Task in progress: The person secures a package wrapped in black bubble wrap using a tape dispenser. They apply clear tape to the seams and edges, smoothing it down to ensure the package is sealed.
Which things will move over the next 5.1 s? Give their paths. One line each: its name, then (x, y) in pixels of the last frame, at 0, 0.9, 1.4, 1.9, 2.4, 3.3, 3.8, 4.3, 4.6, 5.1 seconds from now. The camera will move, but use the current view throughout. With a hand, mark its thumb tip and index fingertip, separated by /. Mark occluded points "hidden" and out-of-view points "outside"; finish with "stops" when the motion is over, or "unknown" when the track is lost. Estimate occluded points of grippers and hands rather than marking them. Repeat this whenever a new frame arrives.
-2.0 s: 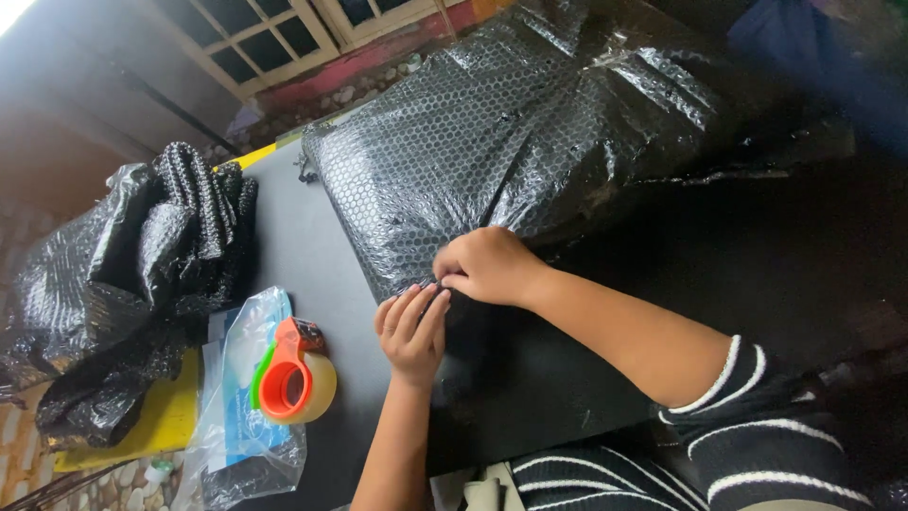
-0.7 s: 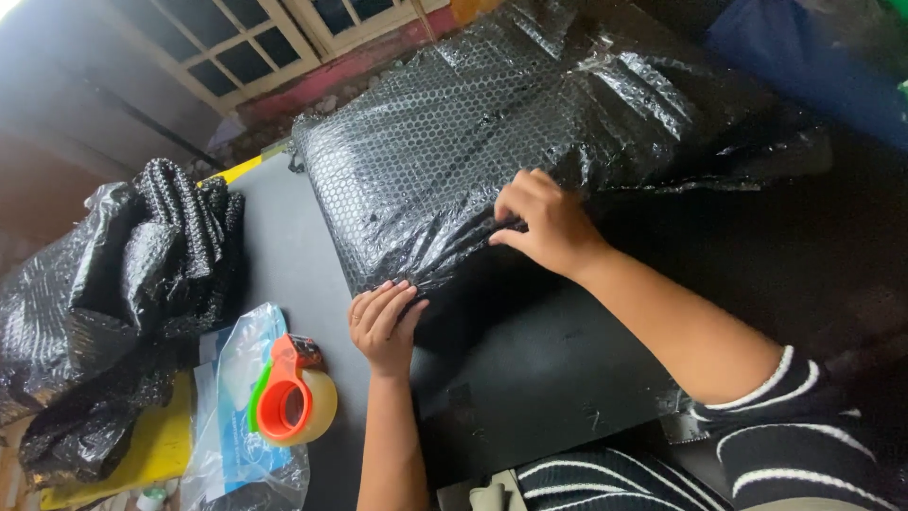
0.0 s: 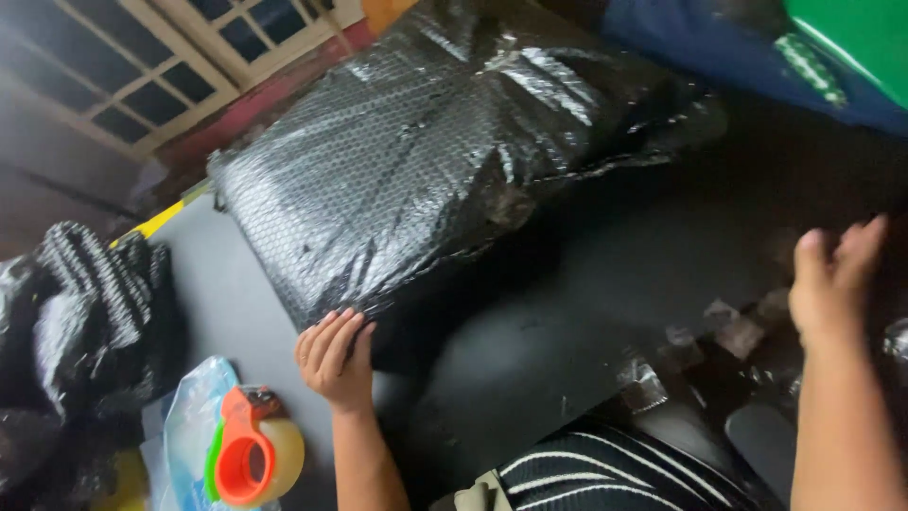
package wrapped in black bubble wrap: (426, 156) (420, 155) (407, 158) (388, 165) (394, 162) (391, 160) (392, 179) (409, 189) stops
piece of clear tape: hidden (685, 251) (359, 298) (336, 312) (348, 306) hidden hidden hidden hidden hidden
left hand: (369, 318)/(359, 320) (368, 321)/(358, 321) (367, 320)/(358, 317) (357, 323)/(355, 317) (355, 323)/(349, 317) (363, 323)/(337, 317) (286, 339)/(260, 334) (365, 327)/(357, 318) (369, 321)/(360, 311) (541, 311)/(554, 298)
right hand: (813, 236)/(869, 222) (695, 262)/(695, 281) (379, 312)/(380, 301) (348, 337)/(346, 323) (352, 325)/(344, 303) (494, 153)/(484, 101) (607, 213)/(609, 166) (633, 287)/(622, 231) (649, 283)/(639, 220) (665, 288)/(639, 278)

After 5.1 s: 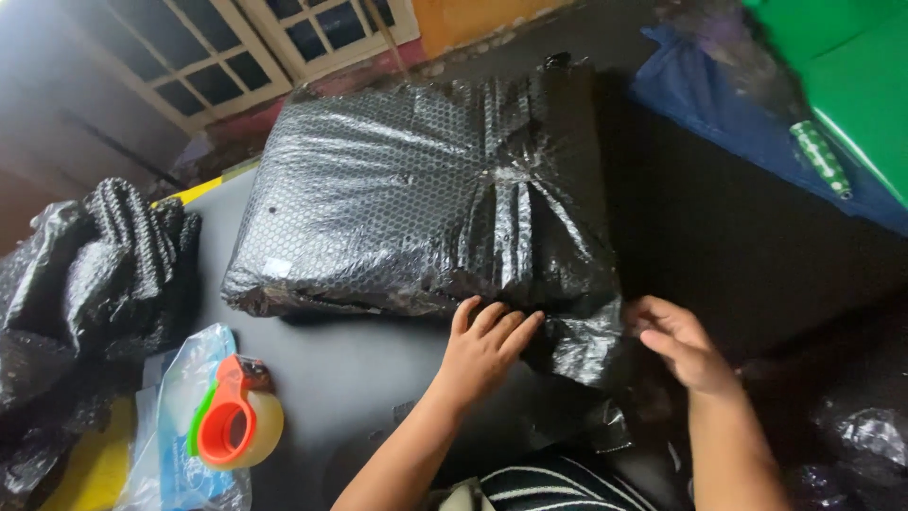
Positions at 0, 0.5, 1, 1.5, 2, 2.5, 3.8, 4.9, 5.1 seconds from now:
package wrapped in black bubble wrap: (428, 202) (429, 197) (430, 192) (429, 189) (427, 196) (422, 205) (409, 201) stops
piece of clear tape: hidden hidden hidden hidden hidden (738, 358) (550, 277) hidden hidden
left hand: (523, 332)/(537, 322) (541, 348)/(537, 353) (538, 319)/(527, 319) (554, 327)/(556, 316) (591, 337)/(573, 284) (604, 346)/(579, 287) (615, 336)/(590, 338) (474, 353)/(466, 336) (467, 354)/(440, 322)
right hand: (644, 332)/(622, 319) (575, 379)/(552, 327) (569, 308)/(564, 314) (564, 286)/(601, 291) (728, 301)/(760, 277) (757, 358)/(756, 364) (538, 283)/(533, 266) (594, 232)/(596, 214) (582, 251)/(590, 232)

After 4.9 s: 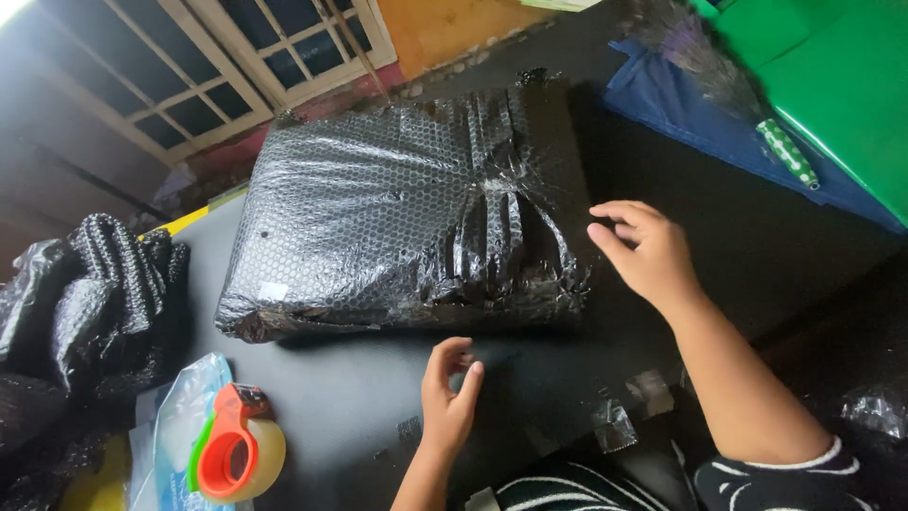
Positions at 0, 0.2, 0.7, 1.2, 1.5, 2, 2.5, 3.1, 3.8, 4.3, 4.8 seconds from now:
package wrapped in black bubble wrap: (409, 216) (404, 217) (371, 269) (392, 251) (423, 237) (422, 237) (382, 277) (372, 272) (434, 250) (430, 256) (430, 256)
left hand: (478, 365)/(468, 348) (470, 367)/(440, 338) (368, 434)/(298, 414) (417, 433)/(332, 370) (371, 413)/(299, 349) (476, 356)/(407, 295) (452, 409)/(393, 340) (380, 447)/(292, 413) (307, 386)/(240, 366) (356, 412)/(307, 402) (413, 413)/(341, 415)
right hand: (586, 238)/(586, 221) (576, 257)/(582, 239) (523, 244)/(526, 219) (544, 233)/(567, 252) (544, 329)/(572, 352) (543, 337)/(571, 359) outside/(428, 471) (527, 137)/(543, 105) (618, 275)/(642, 304) (572, 366)/(559, 342) (545, 380)/(533, 353)

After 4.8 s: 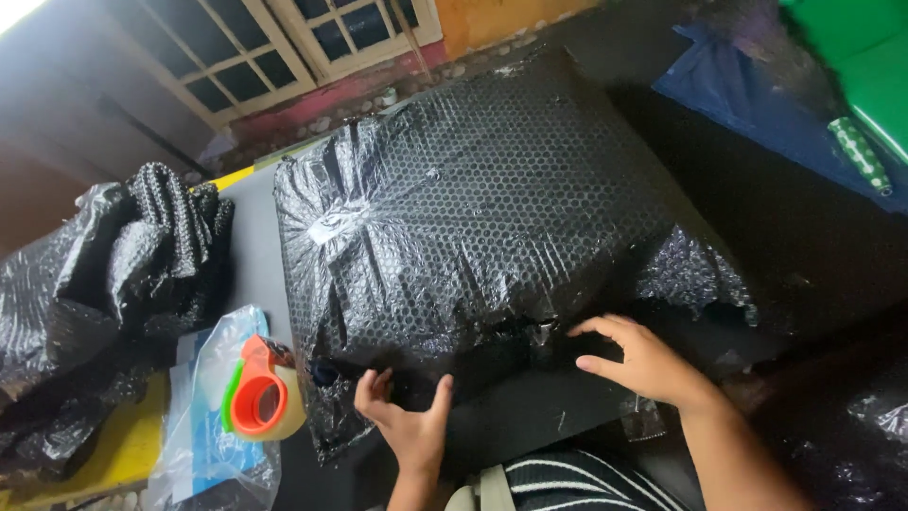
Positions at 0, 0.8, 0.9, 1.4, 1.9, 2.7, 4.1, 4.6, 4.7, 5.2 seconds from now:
package wrapped in black bubble wrap: (468, 227) (477, 227) (474, 226) (481, 223) (479, 207) stops
left hand: (442, 380)/(373, 373) (392, 377)/(389, 380) (403, 385)/(404, 372) (507, 370)/(518, 352) (497, 345)/(493, 342) (497, 349)/(498, 339) (481, 331)/(486, 327) (492, 333)/(502, 327) (499, 335)/(507, 327) (485, 327)/(494, 316)
right hand: (580, 361)/(568, 334) (591, 333)/(581, 321) (594, 335)/(580, 326) (600, 349)/(593, 343) (554, 339)/(546, 323) (542, 346)/(549, 336) (535, 297)/(536, 308) (528, 312)/(519, 310) (531, 313)/(522, 307) (527, 317)/(548, 321)

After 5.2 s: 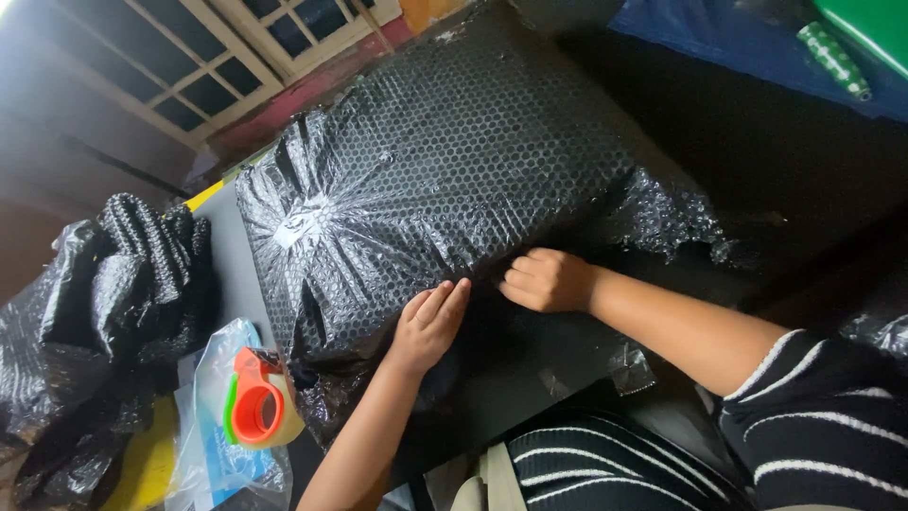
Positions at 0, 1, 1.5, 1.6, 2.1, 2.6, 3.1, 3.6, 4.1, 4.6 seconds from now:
package wrapped in black bubble wrap: (433, 182) (431, 197) (427, 196) (423, 197) (421, 189) (424, 185) (428, 177) (429, 177) (432, 171) (438, 168)
piece of clear tape: hidden (740, 327) (735, 317) (707, 313) (476, 297) (462, 285) (474, 278) (465, 279) (464, 278) hidden
left hand: (459, 305)/(466, 293) (443, 298)/(465, 285) (469, 299)/(470, 291) (469, 300)/(471, 290) (467, 297)/(470, 294) (463, 296)/(464, 289) (470, 292)/(469, 289) (469, 291)/(467, 292) (475, 299)/(470, 294) (334, 337)/(311, 324)
right hand: (493, 289)/(517, 289) (778, 325)/(811, 298) (753, 323)/(754, 322) (733, 325)/(728, 331) (494, 304)/(494, 315) (465, 296)/(470, 300) (477, 275)/(484, 280) (477, 280)/(474, 280) (475, 283)/(470, 273) (501, 230)/(477, 233)

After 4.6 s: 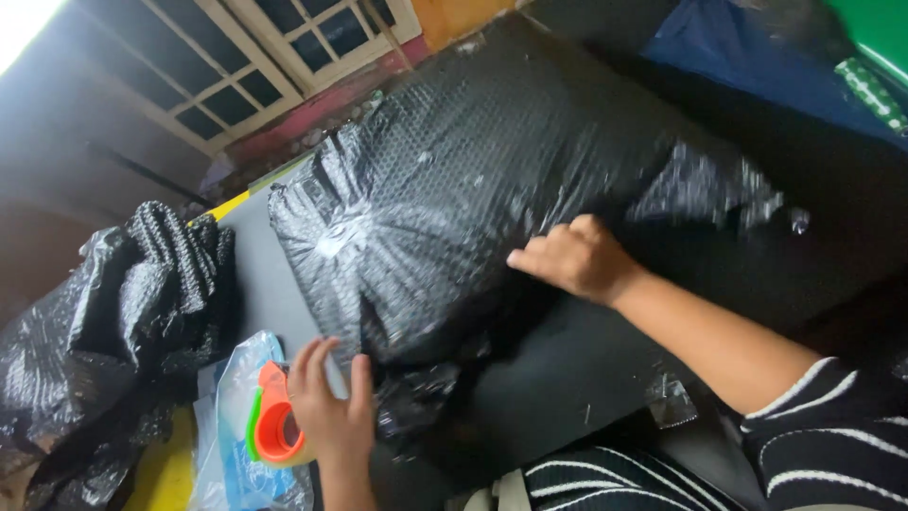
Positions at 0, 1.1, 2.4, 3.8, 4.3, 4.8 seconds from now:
package wrapped in black bubble wrap: (475, 192) (466, 185) (459, 188) (465, 180) (463, 186) (454, 198)
left hand: (367, 357)/(344, 342) (432, 405)/(418, 395) (431, 369)/(436, 361) (407, 341)/(396, 332) (415, 343)/(406, 336) (406, 341)/(403, 340)
right hand: (535, 254)/(512, 257) (463, 364)/(455, 361) (442, 358)/(447, 355) (419, 336)/(419, 296) (493, 264)/(497, 251) (795, 365)/(810, 347)

